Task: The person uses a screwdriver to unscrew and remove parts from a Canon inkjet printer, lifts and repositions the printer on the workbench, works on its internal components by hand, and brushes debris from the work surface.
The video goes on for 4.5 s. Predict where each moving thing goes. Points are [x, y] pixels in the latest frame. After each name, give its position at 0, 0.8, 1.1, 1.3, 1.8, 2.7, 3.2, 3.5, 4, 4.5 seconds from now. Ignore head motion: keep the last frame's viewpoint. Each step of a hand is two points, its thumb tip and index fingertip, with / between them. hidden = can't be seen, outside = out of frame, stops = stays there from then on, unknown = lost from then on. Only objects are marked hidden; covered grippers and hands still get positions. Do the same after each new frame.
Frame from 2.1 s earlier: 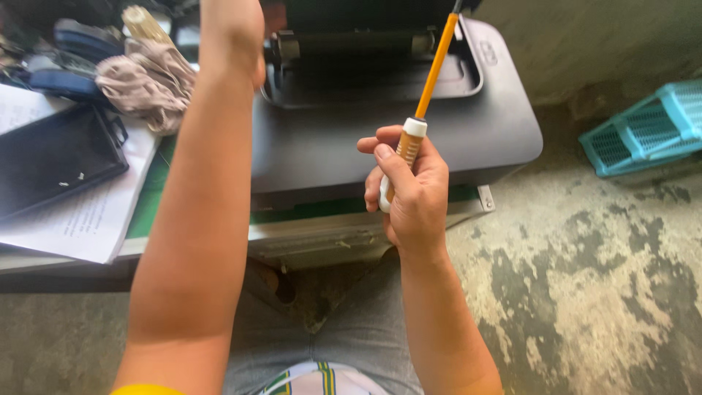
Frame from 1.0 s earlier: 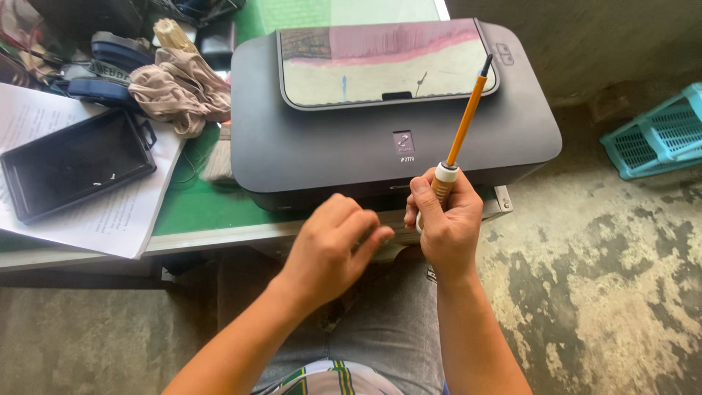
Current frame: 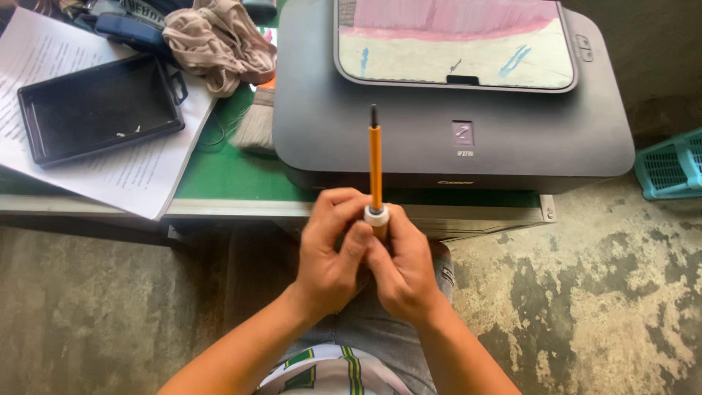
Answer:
orange and white screwdriver: [376, 208] [230, 126] [244, 89] [248, 162] stops
paintbrush with orange handle: [262, 104] [262, 104] [262, 104] [262, 104] [269, 79] [247, 83] stops
left hand: [370, 226]/[373, 200] [238, 142]/[218, 104] [262, 149]/[276, 114] [266, 148]/[277, 102] [268, 115]/[253, 96] [346, 176]/[309, 129] [333, 187]/[289, 145] [441, 231]/[440, 197] [455, 178]/[465, 172] [454, 176]/[461, 170]
right hand: [366, 233]/[365, 217] [260, 250]/[257, 216] [330, 232]/[327, 219] [379, 207]/[377, 205] [412, 204]/[412, 198] [607, 147]/[641, 135] [637, 156]/[602, 145] [622, 173]/[611, 149] [616, 173]/[615, 147] [558, 189]/[589, 156]

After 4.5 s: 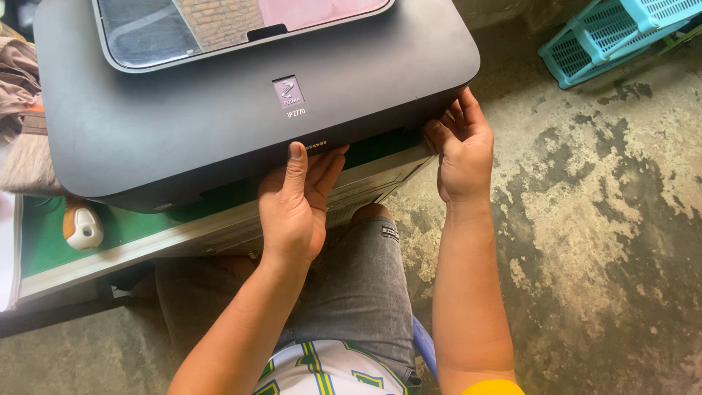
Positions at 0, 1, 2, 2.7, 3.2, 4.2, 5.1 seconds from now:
black Canon inkjet printer: [258, 68] [257, 62] [247, 58] [257, 64] [254, 57] [270, 94] [256, 89]
left hand: [296, 148]/[317, 139] [372, 142]/[365, 134] [366, 130]/[357, 129] [266, 197]/[251, 165] [169, 211]/[79, 184] [76, 173]/[120, 137] [259, 217]/[167, 214]
right hand: [430, 124]/[446, 81] [436, 82]/[443, 80] [400, 65]/[451, 76] [398, 118]/[430, 85] [227, 133]/[222, 140] [354, 147]/[337, 155] [362, 91]/[348, 100]

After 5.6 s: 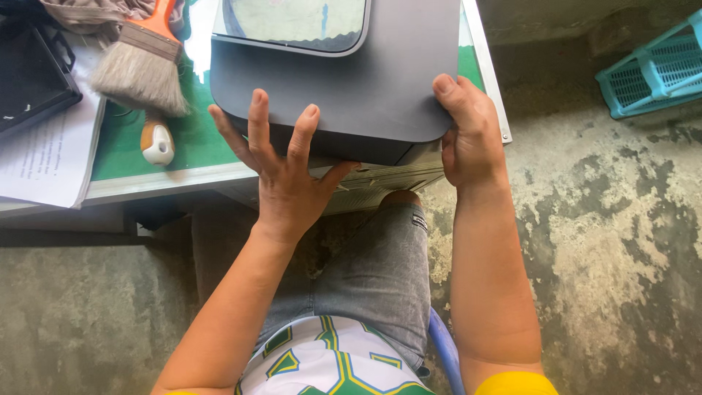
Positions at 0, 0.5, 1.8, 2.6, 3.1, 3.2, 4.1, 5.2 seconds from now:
black Canon inkjet printer: [335, 49] [328, 48] [327, 58] [320, 66] [323, 68] [324, 67] [330, 75] [275, 76]
left hand: [353, 165]/[314, 121] [366, 165]/[342, 126] [328, 160]/[288, 106] [347, 163]/[331, 134] [351, 162]/[344, 133] [351, 164]/[345, 136] [317, 164]/[260, 122] [287, 166]/[240, 103]
right hand: [445, 78]/[423, 79] [402, 177]/[446, 52] [387, 156]/[455, 55] [368, 166]/[449, 76] [367, 171]/[446, 80] [369, 171]/[445, 80] [394, 167]/[450, 59] [394, 108]/[409, 57]

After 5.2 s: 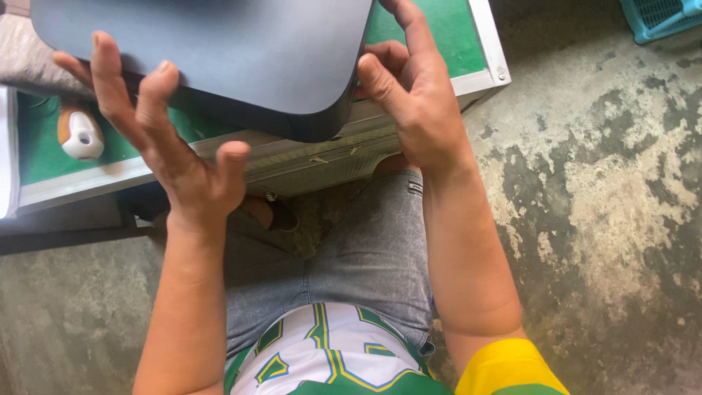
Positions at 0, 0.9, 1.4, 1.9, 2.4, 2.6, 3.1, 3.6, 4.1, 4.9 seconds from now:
black Canon inkjet printer: [214, 33] [208, 41] [190, 41] [205, 42] [217, 18] [202, 12] [212, 20] stops
left hand: [248, 144]/[181, 72] [300, 170]/[193, 122] [302, 168]/[178, 121] [245, 127]/[88, 59] [181, 39]/outside [264, 128]/[181, 72] [293, 135]/[272, 130] [288, 138]/[205, 107] [291, 133]/[231, 118] [266, 122]/[215, 117]
right hand: [368, 63]/outside [351, 80]/[362, 31] [362, 60]/outside outside unknown

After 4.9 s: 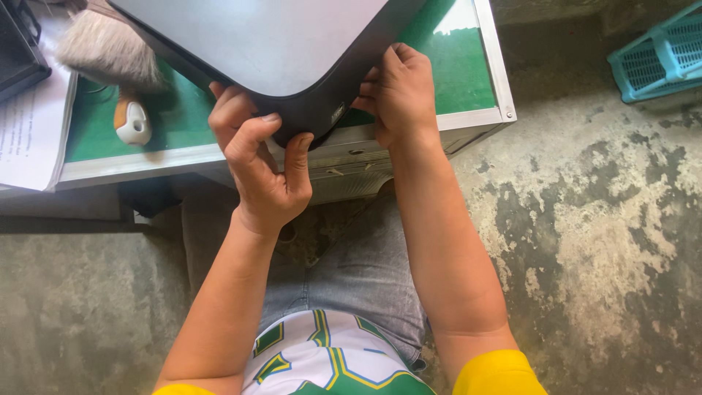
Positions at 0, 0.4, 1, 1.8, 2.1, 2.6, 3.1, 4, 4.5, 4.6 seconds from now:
black Canon inkjet printer: [274, 38] [287, 44] [298, 38] [352, 15] [363, 24] [344, 21] [320, 25] [352, 28] outside outside
left hand: [308, 130]/[271, 121] [297, 139]/[260, 126] [317, 144]/[186, 99] [301, 126]/[222, 83] [288, 143]/[180, 100] [241, 159]/[154, 118] [192, 143]/[71, 75] [193, 127]/[71, 44] outside outside
right hand: [379, 33]/[363, 55] [376, 42]/[359, 53] [381, 44]/[362, 54] [359, 56]/[346, 66] [362, 91]/[359, 82] [436, 130]/[436, 132] [546, 55]/[541, 41] [614, 65]/[580, 46] outside outside

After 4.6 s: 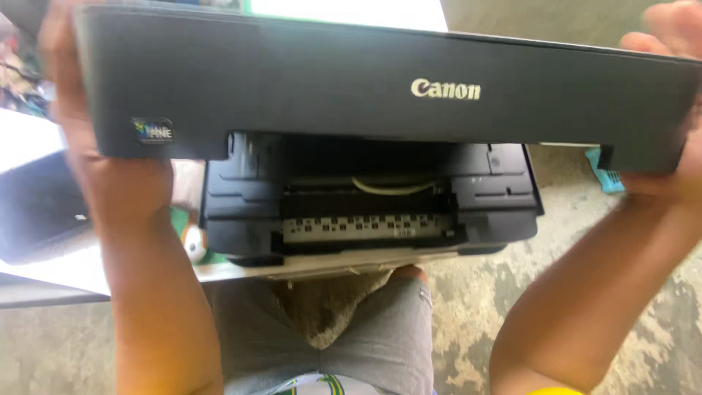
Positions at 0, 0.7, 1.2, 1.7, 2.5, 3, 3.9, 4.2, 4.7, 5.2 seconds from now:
orange and white screwdriver: [193, 233] [193, 233] [193, 233] [193, 233] [164, 248] outside [250, 125] [254, 127] [276, 137] [241, 107]
black Canon inkjet printer: [371, 154] [360, 123] [362, 118] [334, 105] stops
left hand: [148, 77]/[106, 24] [190, 35]/[189, 28] [199, 34]/outside [202, 204]/[206, 195] [174, 258]/[145, 256] outside [233, 123]/[258, 121] [228, 121]/[248, 122] [240, 119]/[251, 128] [228, 109]/[245, 117]
right hand: outside/[659, 46] outside/[561, 6] [574, 8]/[556, 17] [244, 173]/[245, 163] [179, 238]/[180, 228] [159, 244]/[140, 191] [215, 105]/[218, 68] [227, 107]/[234, 73] [271, 132]/[299, 110] [215, 79]/[239, 29]

